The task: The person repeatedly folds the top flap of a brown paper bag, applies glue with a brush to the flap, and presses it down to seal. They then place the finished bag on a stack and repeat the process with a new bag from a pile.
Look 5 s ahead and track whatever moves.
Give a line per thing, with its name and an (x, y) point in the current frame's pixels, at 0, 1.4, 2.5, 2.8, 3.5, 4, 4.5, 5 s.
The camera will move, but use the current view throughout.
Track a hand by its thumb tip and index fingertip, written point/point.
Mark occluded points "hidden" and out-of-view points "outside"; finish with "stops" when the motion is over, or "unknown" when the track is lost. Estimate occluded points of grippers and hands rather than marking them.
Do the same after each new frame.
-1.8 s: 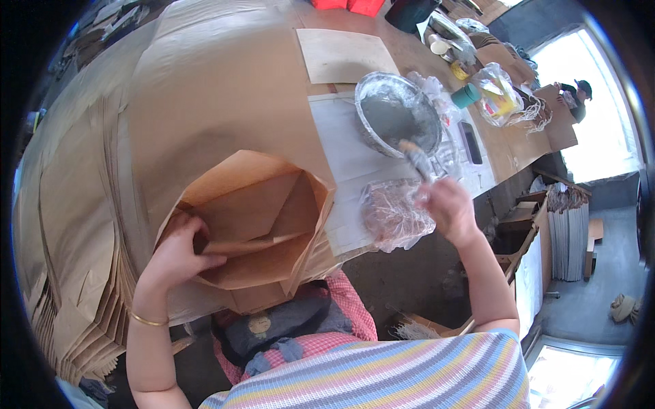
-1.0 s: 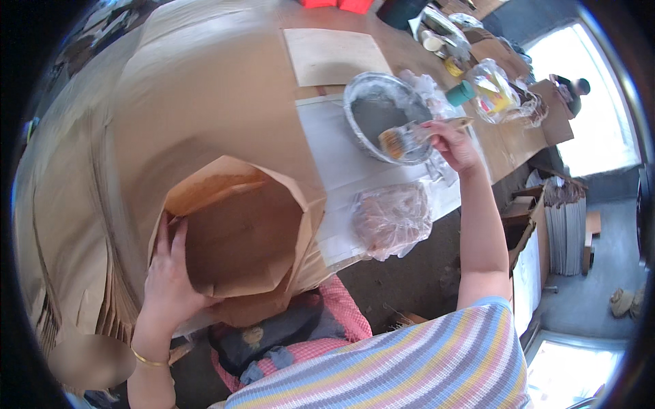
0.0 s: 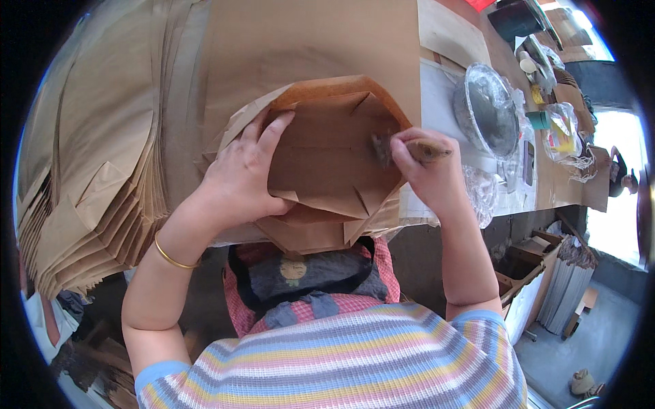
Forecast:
brown paper bag: (312, 87) (309, 91) (310, 94) (310, 96) (312, 94) (318, 98) (309, 98) (314, 108)
wooden-handled glue brush: (407, 150) (359, 150) (361, 88) (356, 90) (340, 119) (376, 226) (294, 211) (380, 267)
left hand: (277, 195)/(287, 113) (270, 137)/(264, 128) (279, 141)/(265, 101) (281, 182)/(267, 142) (277, 160)/(274, 116) (283, 156)/(285, 113) (270, 136)/(277, 115) (274, 137)/(280, 117)
right hand: (395, 144)/(397, 144) (349, 140)/(350, 150) (398, 100)/(370, 85) (393, 100)/(369, 88) (368, 114)/(344, 108) (379, 243)/(371, 227) (309, 224)/(291, 210) (382, 269)/(377, 255)

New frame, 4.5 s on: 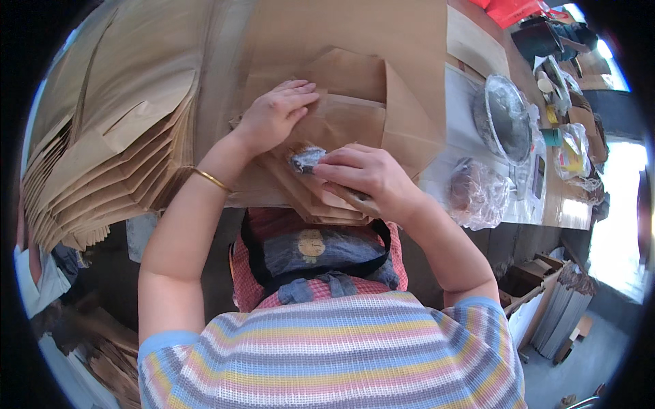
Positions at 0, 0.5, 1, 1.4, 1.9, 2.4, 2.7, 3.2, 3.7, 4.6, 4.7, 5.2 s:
brown paper bag: (346, 82) (347, 91) (345, 75) (341, 70) (345, 62) (350, 63) (337, 68) (338, 78) (343, 83) (342, 81) (339, 86) (344, 72)
wooden-handled glue brush: (325, 172) (402, 233) (454, 146) (409, 68) (347, 64) (510, 168) (504, 175) stops
left hand: (305, 111)/(314, 93) (308, 112)/(316, 95) (305, 116)/(314, 100) (304, 117)/(313, 98) (308, 119)/(302, 104) (305, 118)/(303, 103) (288, 89)/(288, 68) (276, 106)/(280, 100) (282, 159)/(307, 139) (301, 125)/(289, 126) (309, 120)/(291, 120) (327, 153)/(327, 115)
right hand: (335, 192)/(321, 173) (400, 243)/(398, 228) (447, 150)/(445, 142) (404, 66)/(405, 68) (340, 60)/(347, 62) (504, 189)/(509, 169) (431, 163)/(430, 144) (408, 132)/(406, 124) (409, 180)/(389, 149) (390, 145)/(396, 143) (385, 140)/(398, 145) (363, 158)/(377, 121)

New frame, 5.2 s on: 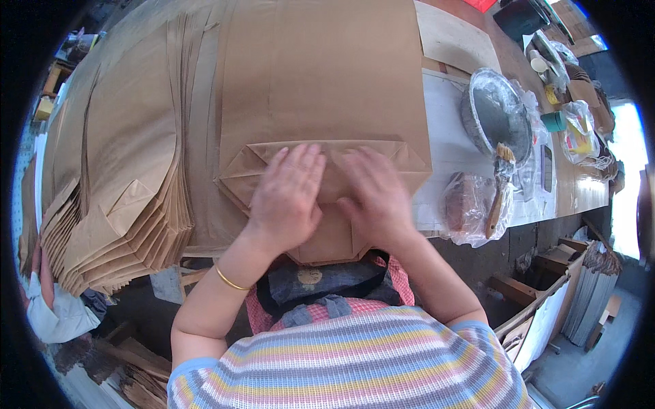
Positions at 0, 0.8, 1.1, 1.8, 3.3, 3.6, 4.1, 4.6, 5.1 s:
brown paper bag: (323, 102) (290, 68) (101, 138) (128, 138) stops
brown paper bag: (330, 241) (330, 241) (330, 241) (299, 95) (310, 115) (313, 114) (316, 113) (322, 112) (312, 114)
left hand: (312, 195)/(304, 159) (317, 161)/(312, 151) (90, 208)/(91, 175) (244, 176)/(250, 154) (300, 213)/(273, 155) (316, 220)/(305, 159) (283, 174)/(267, 131) (262, 154)/(277, 138) (294, 125)/(290, 120)
right hand: (347, 195)/(354, 157) (375, 175)/(376, 141) (355, 173)/(348, 161) (384, 156)/(389, 130) (332, 215)/(324, 164) (325, 218)/(327, 161) (379, 154)/(376, 133) (298, 169)/(304, 164) (333, 128)/(332, 122)

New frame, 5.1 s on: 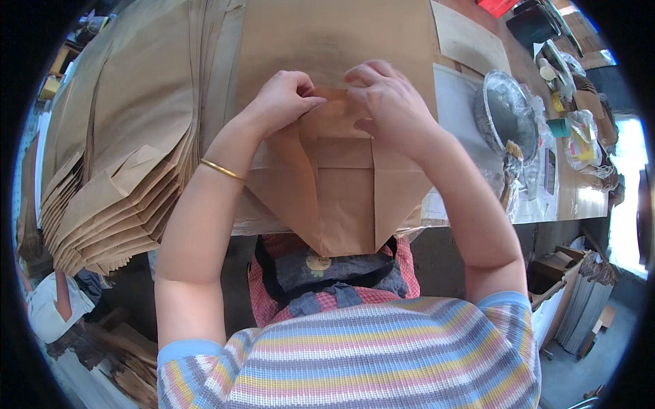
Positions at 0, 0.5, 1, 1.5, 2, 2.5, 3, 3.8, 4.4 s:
brown paper bag: (338, 92) (333, 94) (340, 98) (341, 92) (341, 89) (353, 70) (353, 74) (337, 92) (337, 89)
wooden-handled glue brush: (511, 174) (511, 174) (511, 174) (511, 174) (511, 174) (517, 129) (528, 148) (363, 156) (408, 158)
left hand: (312, 107)/(308, 102) (333, 143)/(335, 140) (269, 183)/(274, 144) (283, 175)/(303, 154) (306, 153)/(295, 150) (289, 202)/(296, 164) (297, 204)/(301, 124) (321, 201)/(314, 113) (292, 196)/(290, 167)
right hand: (354, 109)/(353, 104) (379, 194)/(383, 164) (416, 165)/(402, 131) (401, 202)/(402, 189) (461, 186)/(458, 171) (515, 127)/(512, 128) (529, 148)/(525, 144) (359, 142)/(362, 150) (414, 168)/(407, 149)

